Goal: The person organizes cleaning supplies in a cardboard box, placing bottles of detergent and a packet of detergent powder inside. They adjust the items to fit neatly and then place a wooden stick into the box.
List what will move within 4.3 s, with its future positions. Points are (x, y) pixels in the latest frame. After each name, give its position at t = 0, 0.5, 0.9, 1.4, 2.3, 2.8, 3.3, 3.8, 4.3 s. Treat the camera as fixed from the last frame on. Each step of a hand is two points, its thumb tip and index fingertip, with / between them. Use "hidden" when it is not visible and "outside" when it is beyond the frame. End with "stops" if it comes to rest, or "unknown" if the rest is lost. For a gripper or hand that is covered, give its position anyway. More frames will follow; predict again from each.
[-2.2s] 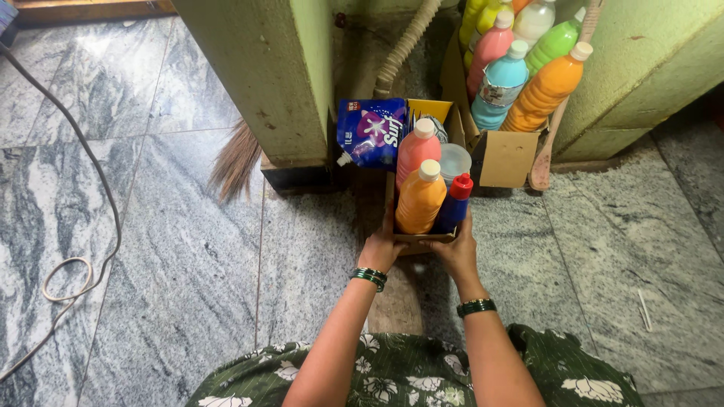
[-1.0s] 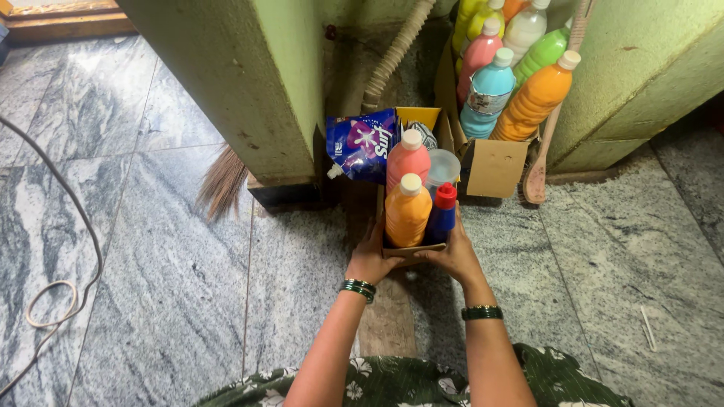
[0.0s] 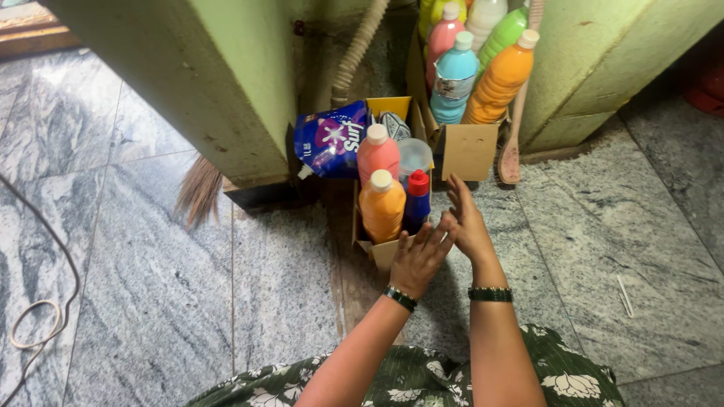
left hand: (430, 243)/(452, 227) (441, 196)/(450, 169) (435, 198)/(438, 171) (433, 201)/(429, 178) (437, 199)/(432, 180) (427, 231)/(435, 216) (381, 224)/(344, 188) (392, 250)/(355, 195) (386, 249)/(363, 203)
right hand: (444, 213)/(453, 174) (460, 130)/(456, 121) (455, 127)/(449, 129) (467, 127)/(464, 124) (426, 166)/(415, 156) (420, 134)/(414, 130) (431, 145)/(420, 143) (420, 217)/(421, 199) (408, 243)/(435, 202)

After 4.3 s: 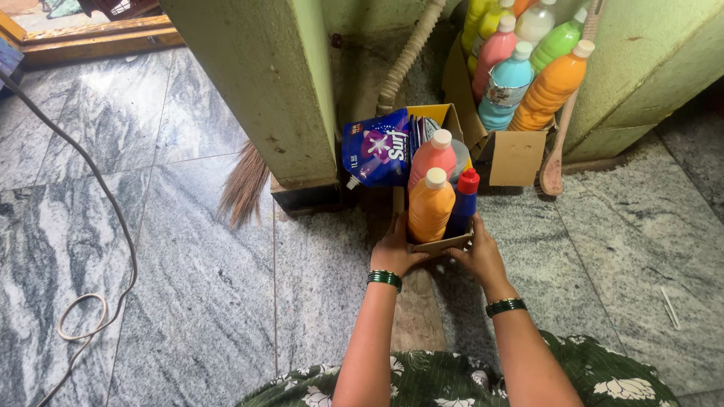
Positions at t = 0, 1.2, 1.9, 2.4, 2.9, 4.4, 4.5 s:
yellow-lined cardboard box of cleaning supplies: (434, 185) (428, 210) (427, 220) (426, 215) (424, 211) (420, 202) (421, 203)
left hand: (427, 256)/(404, 210) (405, 286)/(382, 227) (391, 281)/(355, 247) (421, 275)/(357, 256) (429, 279)/(359, 248) (359, 234)/(339, 204) (359, 232)/(341, 203)
right hand: (448, 250)/(475, 210) (425, 284)/(438, 278) (450, 269)/(462, 243) (483, 200)/(468, 183) (472, 199)/(469, 195) (447, 230)/(454, 221) (448, 230)/(455, 222)

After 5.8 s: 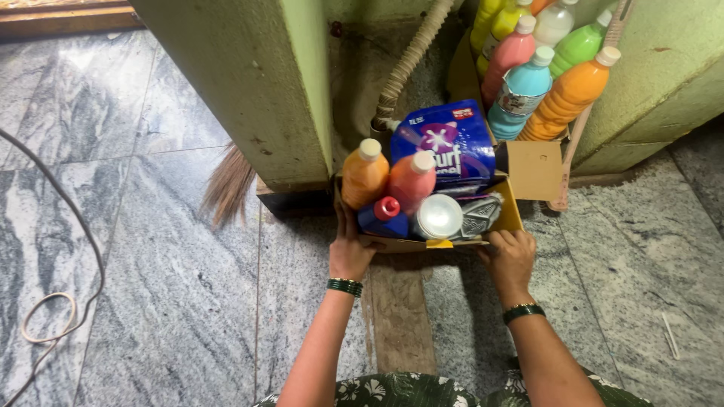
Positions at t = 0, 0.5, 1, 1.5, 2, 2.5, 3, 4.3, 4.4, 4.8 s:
yellow-lined cardboard box of cleaning supplies: (430, 215) (432, 212) (427, 201) (427, 196) (427, 194) (424, 193) (423, 193) (433, 203) stops
left hand: (384, 246)/(343, 202) (382, 235)/(344, 194) (380, 231)/(339, 192) (384, 222)/(339, 183) (384, 221)/(340, 182) (382, 221)/(339, 183) (383, 225)/(338, 186) (375, 301)/(327, 246) (373, 304)/(322, 246) (395, 279)/(343, 210)
right hand: (478, 247)/(488, 238) (476, 237)/(488, 230) (472, 219)/(480, 210) (482, 204)/(478, 193) (476, 201)/(475, 185) (474, 205)/(474, 185) (480, 205)/(475, 186) (483, 287)/(489, 236) (493, 292)/(502, 238) (505, 283)/(521, 225)

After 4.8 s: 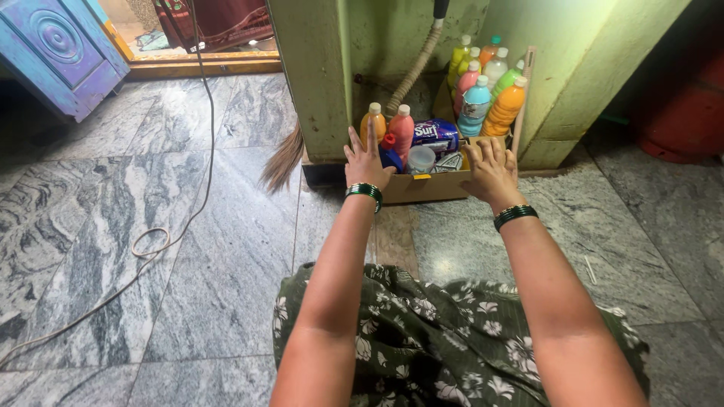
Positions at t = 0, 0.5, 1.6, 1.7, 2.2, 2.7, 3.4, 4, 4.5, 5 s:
left hand: (394, 173)/(368, 118) (373, 174)/(349, 124) (396, 162)/(377, 133) (399, 162)/(381, 134) (390, 166)/(374, 146) (384, 166)/(365, 142) (420, 162)/(417, 132) (445, 185)/(445, 168) (438, 181)/(443, 167) (439, 184)/(443, 171)
right hand: (460, 187)/(465, 146) (428, 171)/(434, 137) (412, 163)/(430, 142) (411, 163)/(429, 142) (410, 165)/(425, 143) (402, 170)/(408, 144) (450, 149)/(453, 147) (456, 160)/(448, 157) (467, 155)/(461, 151) (462, 157)/(458, 156)

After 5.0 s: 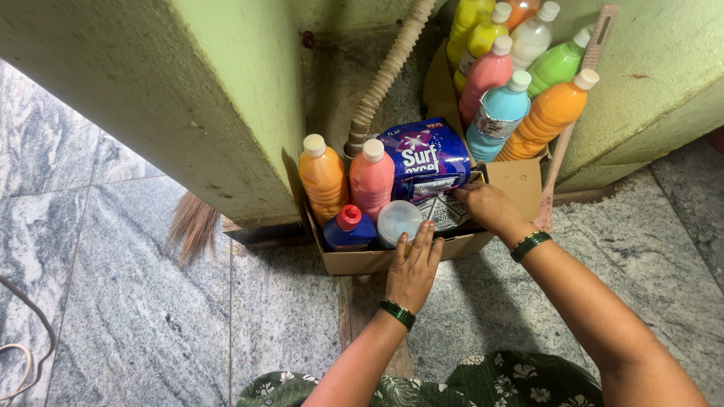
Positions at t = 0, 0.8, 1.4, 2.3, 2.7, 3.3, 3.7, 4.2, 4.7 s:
black-and-white patterned scrubber: (446, 211) (438, 218) (439, 217) (438, 219) (449, 221) (431, 217) stops
ribbed orange bottle with white cap: (550, 116) (550, 116) (550, 116) (550, 116) (550, 116) (550, 116) (550, 116) (552, 114) (530, 109)
left hand: (431, 259)/(437, 236) (430, 246)/(423, 216) (429, 249)/(423, 217) (424, 253)/(428, 214) (421, 252)/(430, 219) (428, 270)/(438, 228) (488, 231)/(476, 180) (518, 199)/(478, 151) (516, 200)/(487, 151)
right hand: (464, 199)/(458, 195) (456, 220)/(456, 216) (455, 222)/(439, 204) (438, 218)/(441, 206) (458, 219)/(468, 204) (480, 225)/(501, 199) (517, 203)/(543, 170) (538, 124)/(596, 94) (538, 124)/(562, 82)

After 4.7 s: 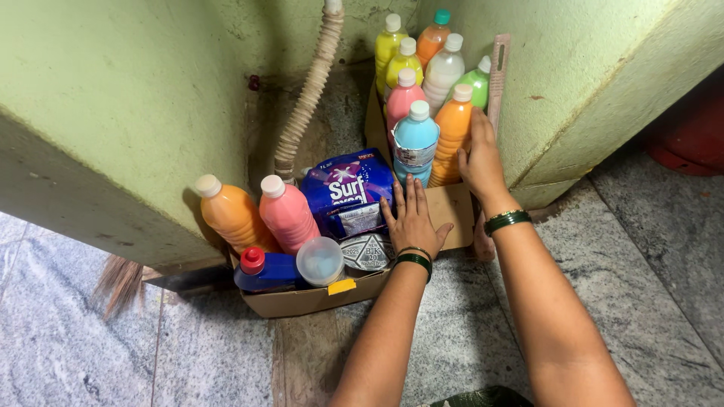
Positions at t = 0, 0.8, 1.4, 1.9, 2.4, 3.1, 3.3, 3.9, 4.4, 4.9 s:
long-handled pinkish brush: (493, 130) (485, 148) (477, 168) (488, 176) (488, 176) (484, 176) (482, 175) (497, 214) (497, 230) (439, 217)
left hand: (450, 226)/(414, 179) (443, 147)/(417, 94) (435, 146)/(422, 92) (436, 144)/(424, 87) (459, 230)/(442, 181) (499, 274)/(480, 226) (498, 274)/(481, 226) (502, 255)/(467, 217) (501, 237)/(494, 233) (442, 254)/(441, 241)
right hand: (462, 149)/(476, 109) (446, 101)/(470, 62) (445, 105)/(467, 68) (462, 103)/(469, 65) (496, 176)/(515, 147) (484, 209)/(494, 208) (482, 209)/(492, 209) (502, 250)/(505, 252) (497, 284)/(496, 279) (447, 282)/(453, 260)

